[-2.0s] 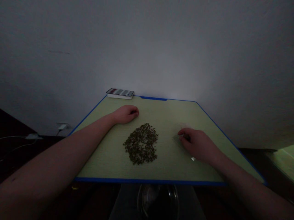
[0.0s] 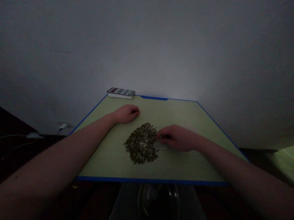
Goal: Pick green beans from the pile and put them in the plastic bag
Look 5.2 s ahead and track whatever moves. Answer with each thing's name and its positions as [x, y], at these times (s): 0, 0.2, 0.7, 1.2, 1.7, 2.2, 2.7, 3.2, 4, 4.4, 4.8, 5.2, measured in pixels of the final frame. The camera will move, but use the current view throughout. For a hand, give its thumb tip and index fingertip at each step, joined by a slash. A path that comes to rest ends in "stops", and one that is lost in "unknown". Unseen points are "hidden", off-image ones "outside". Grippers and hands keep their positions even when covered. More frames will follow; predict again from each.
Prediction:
clear plastic ruler: [163, 145] [165, 147] [169, 152] [170, 155] [167, 157] [166, 152] [167, 154] [165, 157] [165, 163] [167, 156] [170, 146] [182, 142]
right hand: [163, 141]/[157, 142] [166, 144]/[158, 145] [170, 148]/[165, 150] [172, 151]/[166, 152] [170, 154]/[165, 156] [167, 148]/[162, 149] [168, 151]/[163, 153] [168, 153]/[161, 156] [168, 159]/[162, 160] [170, 151]/[165, 153] [172, 139]/[169, 139] [179, 134]/[175, 135]

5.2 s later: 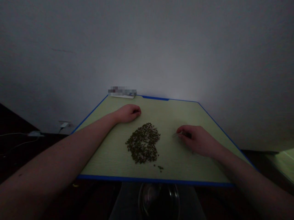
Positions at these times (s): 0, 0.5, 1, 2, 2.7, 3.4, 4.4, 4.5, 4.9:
clear plastic ruler: [183, 142] [166, 154] [165, 158] [168, 174] [162, 174] [164, 155] [187, 144] [186, 141] [178, 146]
right hand: [180, 134]/[176, 135] [167, 150]/[160, 151] [167, 154]/[162, 156] [171, 170]/[163, 171] [163, 170]/[155, 172] [164, 149]/[158, 150] [184, 138]/[180, 137] [184, 136]/[181, 136] [178, 142]/[173, 143]

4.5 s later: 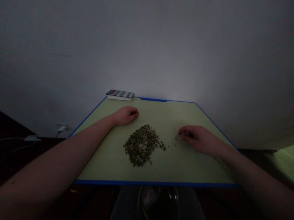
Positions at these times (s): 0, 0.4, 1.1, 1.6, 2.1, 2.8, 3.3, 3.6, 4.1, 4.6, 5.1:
clear plastic ruler: [184, 142] [176, 147] [177, 153] [179, 151] [176, 151] [176, 148] [173, 147] [173, 149] [176, 152] [173, 152] [178, 151]
right hand: [182, 137]/[179, 137] [176, 143]/[171, 145] [178, 146]/[173, 146] [176, 143]/[171, 143] [175, 145]/[169, 146] [175, 141]/[171, 140] [174, 143]/[168, 144] [172, 143]/[168, 143] [172, 146]/[169, 146] [171, 145]/[167, 145] [177, 144]/[173, 143]

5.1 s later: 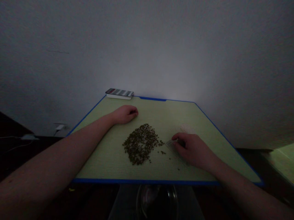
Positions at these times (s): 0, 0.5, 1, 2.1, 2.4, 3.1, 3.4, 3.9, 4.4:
clear plastic ruler: [177, 150] [176, 150] [176, 138] [160, 153] [158, 154] [168, 158] [180, 161] [166, 174] [154, 174]
right hand: [176, 143]/[172, 142] [175, 143]/[171, 141] [176, 132]/[173, 131] [160, 148]/[153, 150] [156, 150]/[150, 153] [169, 152]/[162, 154] [179, 152]/[173, 153] [166, 169]/[159, 171] [157, 167]/[152, 169]

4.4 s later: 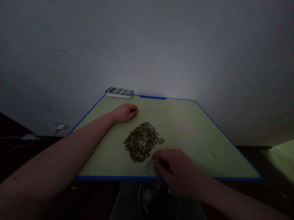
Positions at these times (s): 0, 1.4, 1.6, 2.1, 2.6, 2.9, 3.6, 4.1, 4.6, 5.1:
clear plastic ruler: [155, 171] [169, 159] [164, 160] [178, 154] [173, 155] [181, 147] [180, 132] [173, 140] [174, 141] [174, 144]
right hand: [158, 164]/[153, 166] [169, 149]/[164, 148] [164, 149]/[160, 147] [177, 143]/[175, 143] [171, 145]/[168, 144] [178, 138]/[177, 138] [180, 128]/[176, 127] [174, 137]/[169, 136] [174, 137]/[169, 137] [173, 140]/[168, 139]

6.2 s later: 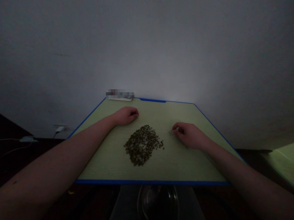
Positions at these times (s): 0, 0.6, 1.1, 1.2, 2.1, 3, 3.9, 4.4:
clear plastic ruler: [176, 137] [171, 143] [168, 141] [167, 141] [170, 144] [177, 150] [175, 152] [175, 142]
right hand: [176, 132]/[173, 132] [171, 139]/[165, 140] [168, 136]/[163, 136] [168, 137]/[163, 137] [170, 140]/[165, 141] [174, 144]/[170, 144] [170, 145]/[167, 145] [175, 138]/[170, 138]

